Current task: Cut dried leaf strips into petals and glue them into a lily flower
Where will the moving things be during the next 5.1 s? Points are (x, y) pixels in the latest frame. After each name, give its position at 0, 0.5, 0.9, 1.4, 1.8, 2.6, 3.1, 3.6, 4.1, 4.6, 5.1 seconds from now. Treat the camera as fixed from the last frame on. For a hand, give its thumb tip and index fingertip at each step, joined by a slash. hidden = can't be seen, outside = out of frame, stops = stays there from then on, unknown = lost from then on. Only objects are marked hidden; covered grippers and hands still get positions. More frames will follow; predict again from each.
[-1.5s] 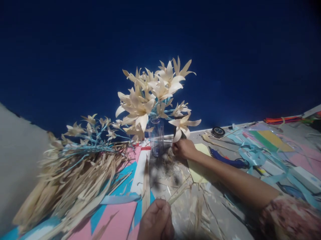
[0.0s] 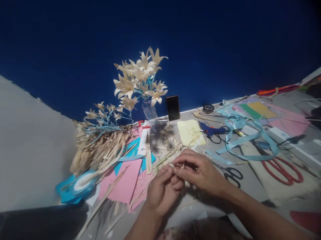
small dried leaf petal: (172, 167) (177, 165) (179, 167) (178, 166) (178, 167) (178, 174) hidden hidden hidden hidden hidden
small dried leaf petal: hidden (183, 156) (181, 155) (180, 157) (179, 157) (193, 159) (183, 128) (194, 147) (206, 153) (218, 162) (201, 176)
left hand: (174, 167)/(172, 169) (177, 163)/(175, 165) (179, 167)/(174, 166) (178, 166)/(176, 168) (178, 165)/(174, 167) (176, 170)/(173, 175) (154, 166)/(154, 175) (159, 167)/(157, 167) (158, 172)/(156, 179) (160, 179)/(159, 185) (170, 190)/(168, 193)
right hand: (177, 168)/(173, 168) (182, 157)/(184, 158) (181, 155)/(183, 158) (180, 158)/(183, 161) (180, 156)/(181, 163) (193, 159)/(194, 165) (186, 128)/(185, 132) (195, 145)/(198, 150) (208, 151)/(208, 157) (221, 161)/(221, 165) (204, 174)/(205, 181)

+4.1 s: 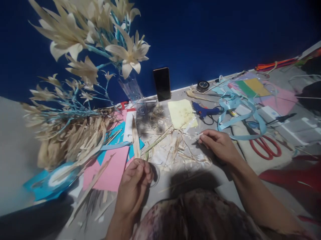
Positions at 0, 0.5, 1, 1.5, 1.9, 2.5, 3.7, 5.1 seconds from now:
long dried leaf strip: (136, 139) (136, 139) (136, 139) (136, 139) (136, 139) (136, 139) (137, 146) (133, 159)
small dried leaf petal: hidden hidden hidden (167, 178) (168, 169) (163, 164) hidden hidden
small dried leaf petal: (198, 137) (209, 145) (192, 161) (178, 169) (174, 162) (166, 161) hidden hidden
left hand: (144, 163)/(143, 170) (147, 170)/(147, 176) (159, 180)/(157, 182) (165, 176)/(164, 179) (168, 171)/(165, 172) (162, 164)/(161, 165) (132, 163)/(135, 166) (133, 168)/(139, 170)
right hand: (200, 135)/(200, 141) (213, 145)/(212, 147) (195, 159)/(195, 165) (180, 168)/(182, 172) (176, 158)/(180, 165) (166, 160)/(170, 166) (140, 137)/(142, 139) (137, 146)/(138, 148)

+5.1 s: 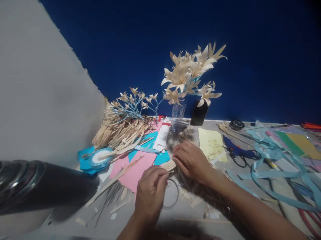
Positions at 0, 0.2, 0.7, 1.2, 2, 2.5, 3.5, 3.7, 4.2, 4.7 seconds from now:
long dried leaf strip: (168, 166) (169, 161) (153, 156) stops
small dried leaf petal: hidden hidden hidden (186, 173) (190, 175) (191, 176) (194, 179) (195, 174) (195, 165) (192, 164)
small dried leaf petal: hidden hidden hidden (191, 171) (194, 178) (195, 177) (201, 183) (203, 179) (204, 175) hidden
left hand: (167, 174)/(170, 178) (159, 171)/(160, 177) (149, 165)/(148, 166) (185, 173)/(182, 175) (189, 177)/(187, 182) (191, 179)/(189, 181) (202, 189)/(195, 190) (202, 184)/(195, 183) (202, 172)/(194, 178) (198, 168)/(189, 171)
right hand: (175, 156)/(174, 158) (181, 146)/(181, 151) (184, 160)/(185, 162) (193, 172)/(191, 172) (193, 181)/(197, 185) (196, 180)/(196, 181) (203, 188)/(201, 185) (206, 187)/(205, 185) (210, 176)/(209, 178) (250, 179)/(250, 184)

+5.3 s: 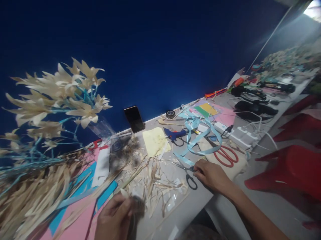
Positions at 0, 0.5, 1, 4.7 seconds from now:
small dried leaf petal: (124, 193) (121, 202) (119, 212) (120, 216)
right hand: (197, 172)/(196, 173) (195, 155)/(197, 159) (182, 149)/(185, 152) (191, 172)/(193, 176)

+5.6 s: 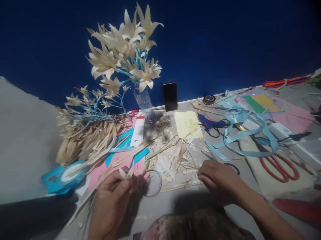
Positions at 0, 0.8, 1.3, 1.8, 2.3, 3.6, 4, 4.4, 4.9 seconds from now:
blue hot glue gun: (209, 123) (209, 123) (209, 123) (209, 123) (209, 123) (206, 121) (215, 116) (230, 117) (226, 136)
small dried leaf petal: (123, 174) (132, 183) (137, 188) (163, 186) (166, 164) hidden hidden hidden (192, 143)
small dried leaf petal: (130, 173) (138, 183) (142, 188) (169, 186) (171, 166) hidden hidden hidden (198, 146)
left hand: (131, 178)/(127, 182) (167, 205)/(161, 204) (140, 194)/(137, 199) (164, 193)/(161, 194) (166, 168)/(163, 175) unknown
right hand: (200, 175)/(203, 181) (180, 175)/(173, 170) (169, 182)/(166, 181) (162, 178)/(165, 177) (201, 142)/(202, 147) (216, 123)/(211, 120) (223, 120)/(218, 111) (226, 123)/(221, 122) (234, 148)/(227, 136)

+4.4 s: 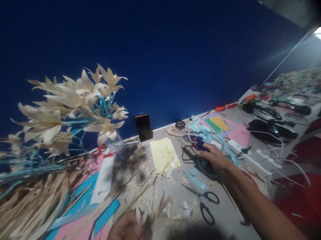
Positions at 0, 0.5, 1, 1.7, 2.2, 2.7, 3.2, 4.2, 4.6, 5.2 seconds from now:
blue hot glue gun: (200, 144) (202, 168) (223, 176) (223, 217) (218, 217) (221, 225) (224, 229) (188, 164) (203, 195) (203, 195)
small dried leaf petal: hidden (169, 193) (196, 197) (174, 202) (176, 207) (178, 210) (178, 208) (157, 200) (170, 207) (168, 226)
small dried leaf petal: hidden (175, 196) (200, 204) (180, 204) (181, 210) (183, 212) (183, 210) (163, 204) (177, 211) (173, 226)
right hand: (198, 151)/(194, 150) (209, 179)/(201, 166) (217, 192)/(208, 180) (222, 233)/(205, 213) (221, 234)/(206, 212) outside/(207, 216) (224, 239)/(208, 220) (194, 166)/(188, 158) (185, 201)/(182, 202) (174, 234)/(178, 229)

